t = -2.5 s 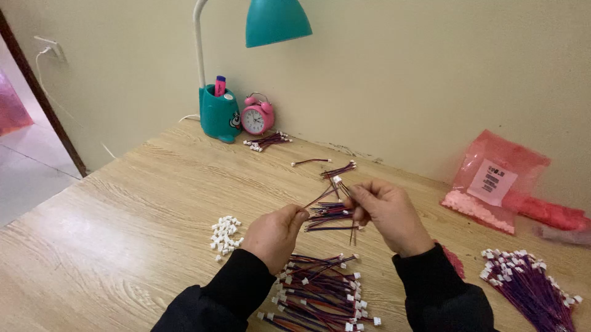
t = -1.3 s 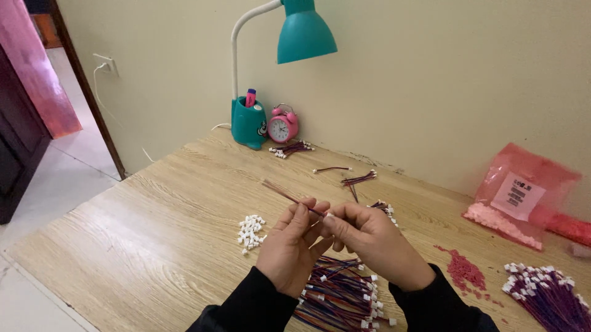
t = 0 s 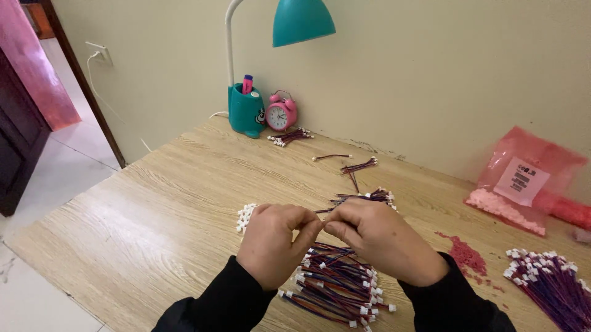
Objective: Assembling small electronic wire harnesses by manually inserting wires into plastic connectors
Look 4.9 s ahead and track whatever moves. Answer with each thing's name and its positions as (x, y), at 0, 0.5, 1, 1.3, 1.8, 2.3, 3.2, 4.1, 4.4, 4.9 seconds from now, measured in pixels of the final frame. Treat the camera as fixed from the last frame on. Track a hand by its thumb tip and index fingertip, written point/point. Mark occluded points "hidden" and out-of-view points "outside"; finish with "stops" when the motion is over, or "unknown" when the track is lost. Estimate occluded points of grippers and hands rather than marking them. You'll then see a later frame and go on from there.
left hand: (320, 223)/(315, 233) (314, 216)/(317, 215) (312, 213)/(315, 218) (309, 208)/(313, 217) (307, 205)/(313, 212) (313, 210)/(318, 207) (308, 210)/(313, 209) (306, 211)/(311, 210) (309, 213)/(312, 218) (255, 200)/(259, 201)
right hand: (326, 227)/(328, 230) (331, 217)/(336, 228) (329, 218)/(336, 231) (329, 215)/(334, 232) (327, 210)/(328, 220) (327, 211)/(329, 221) (328, 207)/(329, 213) (326, 213)/(328, 225) stops

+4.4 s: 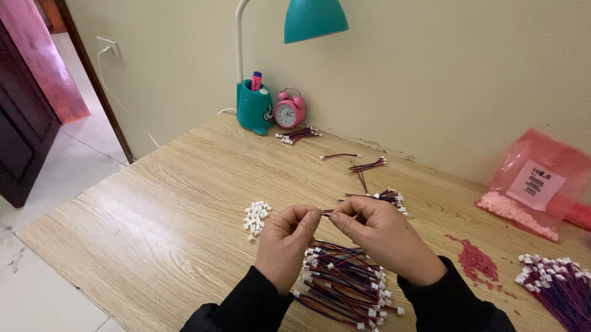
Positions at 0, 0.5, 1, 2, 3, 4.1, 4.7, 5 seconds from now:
left hand: (318, 212)/(321, 217) (264, 198)/(268, 199) (261, 246)/(253, 235) (314, 219)/(308, 217) (318, 227)/(319, 221) (319, 228)/(321, 223) (315, 221)/(319, 217) (316, 222)/(319, 220)
right hand: (333, 215)/(338, 229) (335, 217)/(339, 229) (333, 222)/(335, 234) (335, 219)/(340, 233) (339, 223)/(344, 234) (333, 225)/(331, 236) (329, 227)/(325, 227) (334, 228)/(330, 220)

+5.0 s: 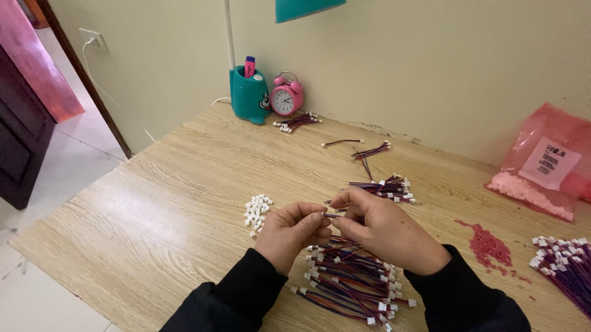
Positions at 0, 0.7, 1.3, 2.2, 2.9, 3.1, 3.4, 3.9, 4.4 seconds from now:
short colored wire harness with white plug: (334, 216) (330, 217) (321, 220) (327, 215) (327, 218) (326, 218) (327, 217) (354, 241) (356, 241)
small white plastic connector: (323, 215) (321, 216) (318, 219) (321, 214) (323, 217) (323, 217) (323, 216) (321, 243) hidden
left hand: (319, 216)/(323, 213) (317, 214)/(319, 213) (317, 215)/(322, 216) (316, 216)/(320, 211) (319, 220)/(325, 214) (320, 220)/(323, 214) (319, 218)/(323, 214) (326, 232)/(326, 227) (315, 229)/(320, 222)
right hand: (339, 223)/(335, 214) (327, 220)/(327, 212) (323, 217)/(323, 217) (329, 213)/(336, 218) (324, 216)/(334, 220) (326, 218)/(328, 217) (327, 217)/(338, 220) (362, 193)/(358, 191) (392, 195)/(383, 192)

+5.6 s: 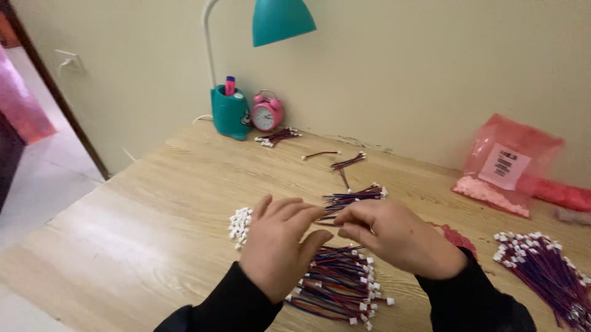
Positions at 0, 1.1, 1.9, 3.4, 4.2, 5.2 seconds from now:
short colored wire harness with white plug: (330, 222) (326, 233) (319, 222) (318, 232) (318, 241) (322, 235)
left hand: (331, 233)/(324, 210) (318, 232)/(321, 241) (308, 221)/(310, 227) (307, 223)/(312, 226) (246, 250)/(238, 240) (305, 233)/(306, 223)
right hand: (338, 231)/(336, 227) (328, 235)/(332, 237) (326, 224)/(330, 235) (320, 229)/(328, 240) (321, 241)/(322, 249) (328, 234)/(335, 246)

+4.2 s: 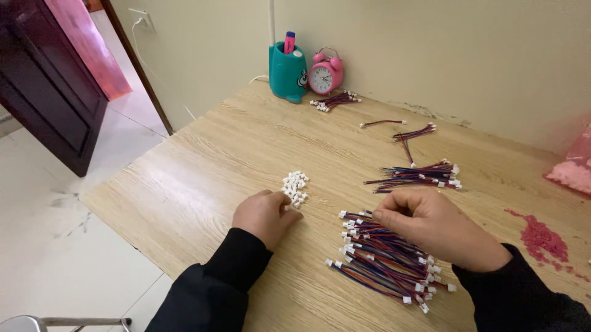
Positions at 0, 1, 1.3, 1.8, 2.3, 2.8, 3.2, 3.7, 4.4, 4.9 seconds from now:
short colored wire harness with white plug: (373, 215) (381, 208) (376, 211) (377, 211) (374, 212) (372, 205) (373, 206) (373, 207) (367, 210) (399, 219)
left hand: (295, 213)/(288, 203) (360, 205)/(362, 194) (356, 206)/(361, 200) (358, 208)/(362, 202) (361, 211)/(364, 207) (354, 201)/(359, 197) (354, 202)/(359, 197) (356, 204)/(361, 198) (353, 205)/(354, 201) (359, 210)/(366, 210)
right hand: (378, 215)/(378, 223) (388, 209)/(395, 222) (384, 211)/(388, 222) (386, 210)/(391, 223) (375, 209)/(385, 223) (378, 210)/(376, 213) (387, 205)/(390, 209) (387, 206)/(387, 210) (375, 210)/(380, 210) (438, 189)/(435, 188)

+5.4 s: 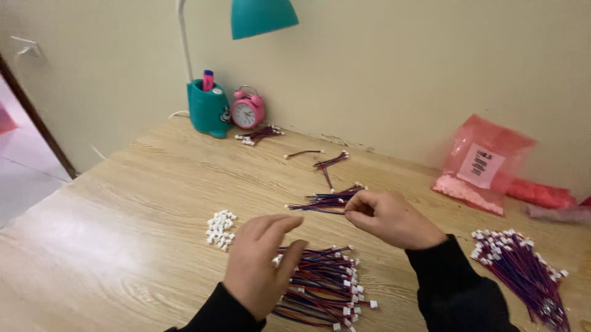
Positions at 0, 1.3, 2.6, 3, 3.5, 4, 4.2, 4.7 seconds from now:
short colored wire harness with white plug: (323, 211) (305, 244) (297, 240) stops
small white plastic connector: hidden hidden hidden hidden hidden hidden (234, 232) (263, 226)
left hand: (305, 240)/(300, 220) (300, 241)/(296, 252) (288, 237)/(290, 240) (283, 232)/(289, 233) (278, 227)/(282, 234) (234, 237)/(233, 227) (234, 237)/(229, 237) (266, 226)/(266, 229)
right hand: (347, 215)/(348, 218) (307, 248)/(313, 248) (303, 238)/(304, 245) (305, 234)/(313, 245) (305, 237)/(309, 247) stops

